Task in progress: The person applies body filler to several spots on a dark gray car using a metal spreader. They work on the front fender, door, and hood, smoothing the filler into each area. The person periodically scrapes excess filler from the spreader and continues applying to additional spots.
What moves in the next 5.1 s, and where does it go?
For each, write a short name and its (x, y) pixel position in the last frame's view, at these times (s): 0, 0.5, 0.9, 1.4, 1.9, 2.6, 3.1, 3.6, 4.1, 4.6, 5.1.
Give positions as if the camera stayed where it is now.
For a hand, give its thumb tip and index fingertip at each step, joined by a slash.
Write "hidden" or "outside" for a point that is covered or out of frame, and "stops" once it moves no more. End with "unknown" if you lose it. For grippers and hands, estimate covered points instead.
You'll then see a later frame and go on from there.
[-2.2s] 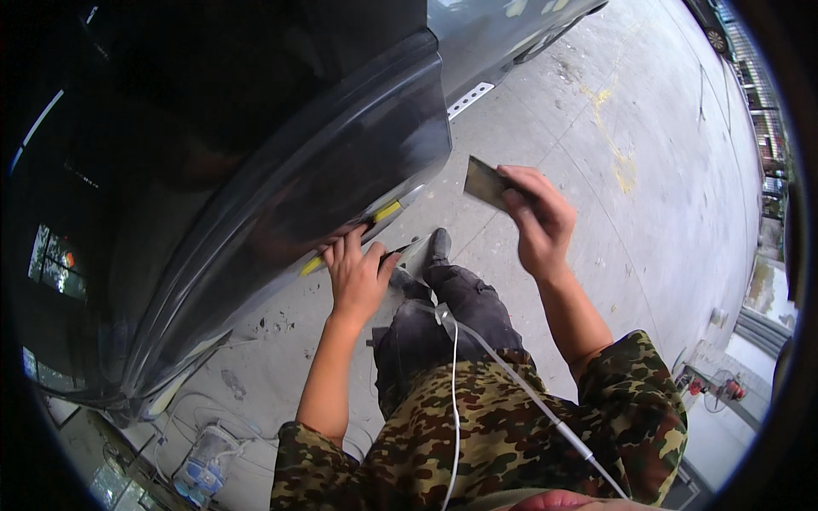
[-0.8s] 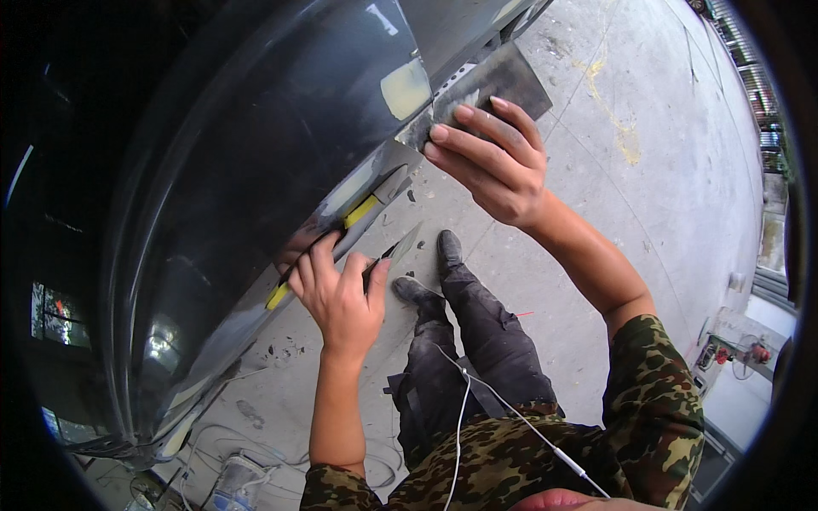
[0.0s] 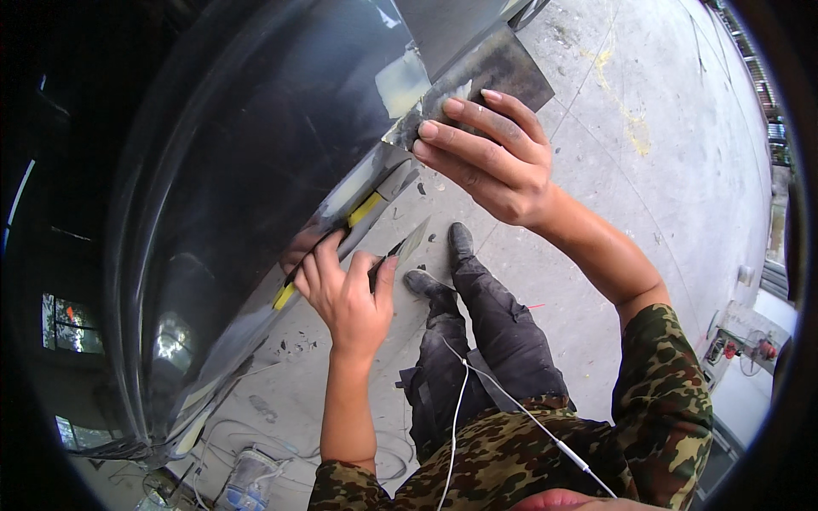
wide metal spreader: (470, 95) (469, 92) (470, 72) (497, 96) (481, 117) (474, 74) (484, 50) (473, 108) (475, 68) (479, 63) (487, 106)
right hand: (443, 162)/(422, 148) (437, 159)/(415, 147) (449, 156)/(421, 136) (459, 165)/(439, 155) (444, 184)/(423, 171) (443, 157)/(422, 134) (456, 131)/(428, 108) (446, 176)/(423, 164) (447, 154)/(417, 135) (445, 149)/(422, 129) (453, 172)/(425, 161)

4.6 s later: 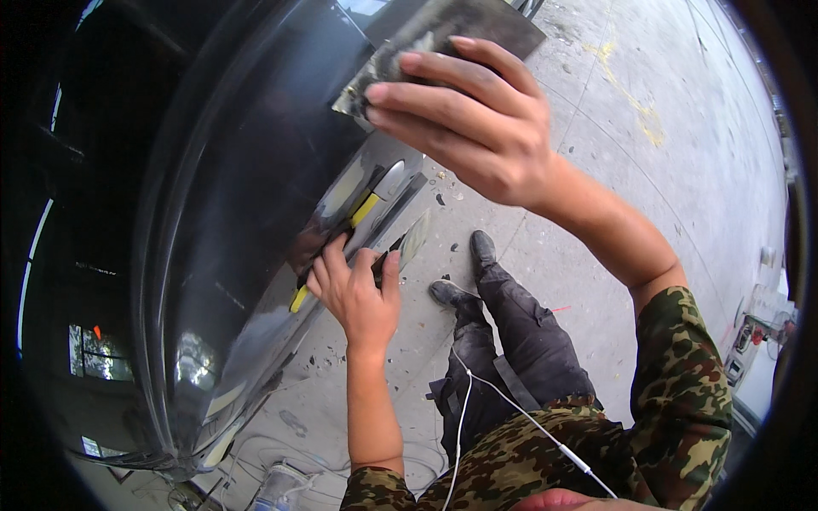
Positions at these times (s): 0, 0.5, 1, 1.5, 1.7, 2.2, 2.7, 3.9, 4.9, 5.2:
wide metal spreader: (438, 54) (452, 91) (439, 96) (434, 43) (433, 79) (538, 172) (638, 320) outside outside outside
black-handled putty scraper with filler: (408, 244) (408, 242) (408, 244) (411, 245) (407, 243) (412, 267) (424, 288) outside outside outside
dark gray front car door: (243, 207) (239, 203) (240, 205) (239, 205) (237, 207) (240, 227) (256, 239) (275, 259) stops
left hand: (399, 254)/(376, 259) (398, 253)/(373, 259) (398, 255)/(374, 260) (401, 254)/(376, 261) (398, 253)/(373, 259) (402, 273)/(378, 278) (411, 308)/(389, 312) outside outside outside
right hand: (419, 137)/(393, 120) (429, 157)/(398, 147) (423, 171)/(389, 161) (418, 122)/(377, 106) (419, 151)/(383, 138) (548, 192)/(537, 158) (646, 324)/(642, 292) outside outside outside

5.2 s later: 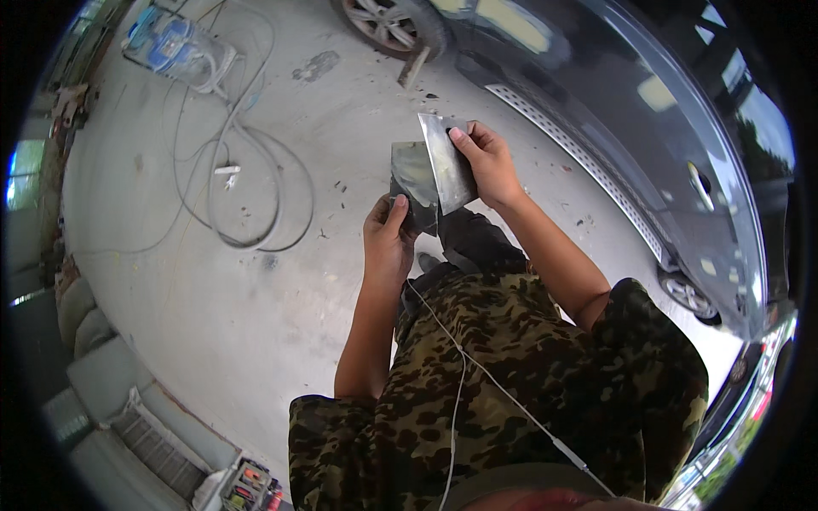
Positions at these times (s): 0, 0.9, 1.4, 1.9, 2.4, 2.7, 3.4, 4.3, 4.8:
wide metal spreader: (449, 161) outside outside outside (336, 7) (337, 84) (241, 31) outside outside
black-handled putty scraper with filler: (413, 184) outside outside outside outside (307, 6) outside outside outside
left hand: (400, 202)/(407, 197) outside outside outside outside (291, 17)/(298, 21) (198, 7)/(205, 7) outside outside
right hand: (460, 136)/(454, 143) outside outside outside outside/(351, 3) (352, 80)/(356, 80) (247, 19)/(250, 23) outside outside

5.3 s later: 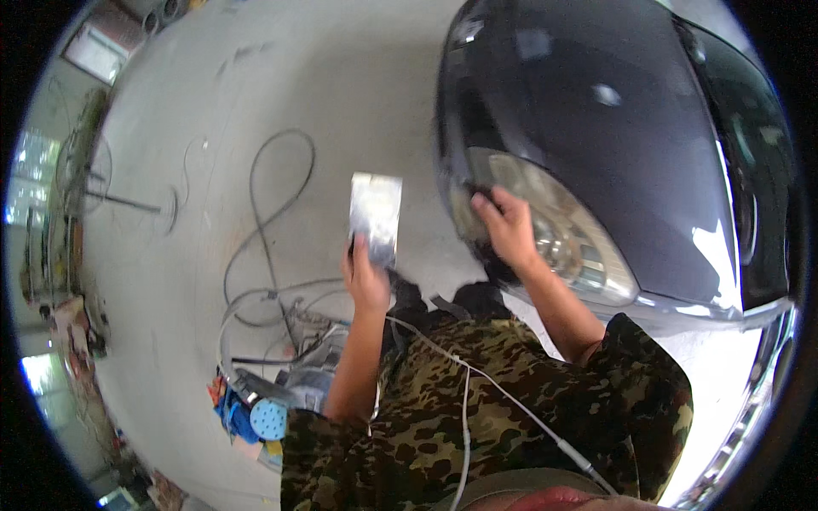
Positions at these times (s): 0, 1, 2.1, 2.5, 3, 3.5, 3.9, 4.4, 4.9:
wide metal spreader: (470, 212) outside outside outside outside (583, 14) stops
black-handled putty scraper with filler: (374, 220) outside outside outside outside outside outside stops
left hand: (378, 249)/(365, 229) outside outside outside outside outside outside stops
right hand: (480, 205)/(486, 211) outside outside outside outside (577, 13)/(581, 10) stops

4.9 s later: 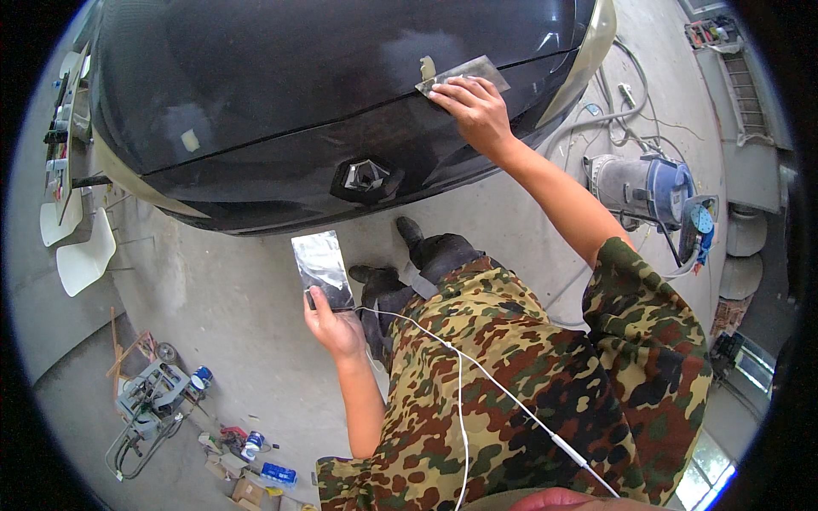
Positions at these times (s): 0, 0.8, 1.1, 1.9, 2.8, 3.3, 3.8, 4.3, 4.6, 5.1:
wide metal spreader: (463, 79) (462, 57) (462, 79) (474, 74) (466, 72) (473, 64) (460, 83) (481, 60) (460, 71) (463, 65)
black-handled putty scraper with filler: (322, 270) (332, 262) (326, 267) (338, 259) (336, 262) (338, 266) (335, 262) (343, 278) stops
left hand: (309, 289)/(317, 270) (319, 280)/(327, 261) (313, 285)/(324, 267) (324, 276)/(332, 257) (321, 278)/(333, 260) (325, 283)/(333, 264) (322, 280)/(331, 260) (327, 295)/(338, 275) (326, 293)/(337, 273) (331, 288)/(342, 272)
right hand: (454, 98)/(433, 88) (456, 85)/(437, 72) (450, 99)/(431, 89) (460, 93)/(442, 83) (451, 92)/(435, 80) (463, 84)/(445, 69) (449, 110)/(434, 99) (469, 78)/(451, 62) (447, 94)/(432, 83) (451, 90)/(435, 76)

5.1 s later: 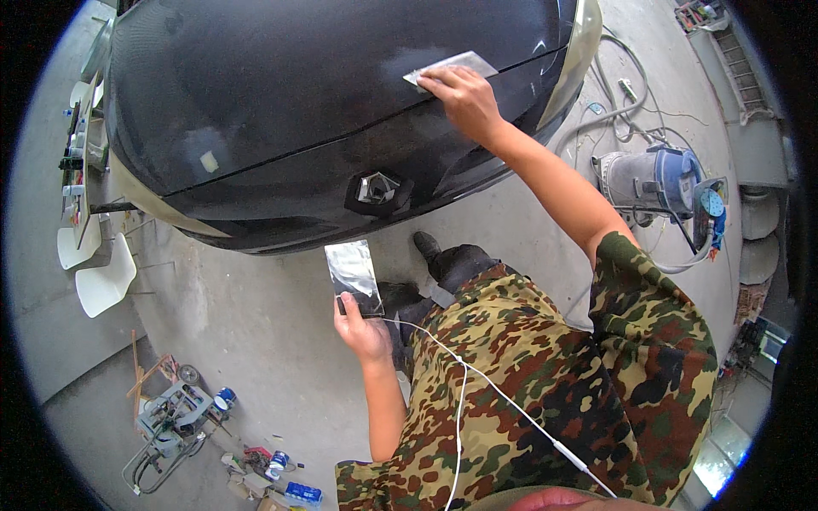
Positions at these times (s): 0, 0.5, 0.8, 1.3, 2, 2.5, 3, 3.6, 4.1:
wide metal spreader: (450, 70) (456, 90) (439, 76) (439, 69) (449, 69) (453, 64) (455, 82) (507, 167) (440, 300)
black-handled putty scraper with filler: (353, 278) (357, 284) (361, 296) (361, 289) (362, 280) (359, 278) (360, 266) (381, 300) (364, 292)
left hand: (341, 293)/(352, 278) (344, 301)/(354, 282) (348, 312)/(357, 294) unknown
right hand: (442, 96)/(425, 84) (445, 111)/(428, 102) (439, 104)/(419, 94) (431, 89)/(413, 82) (442, 101)/(424, 90) (439, 88)/(421, 79) (447, 108)/(428, 103) (512, 155)/(501, 136) (459, 308)/(449, 279)

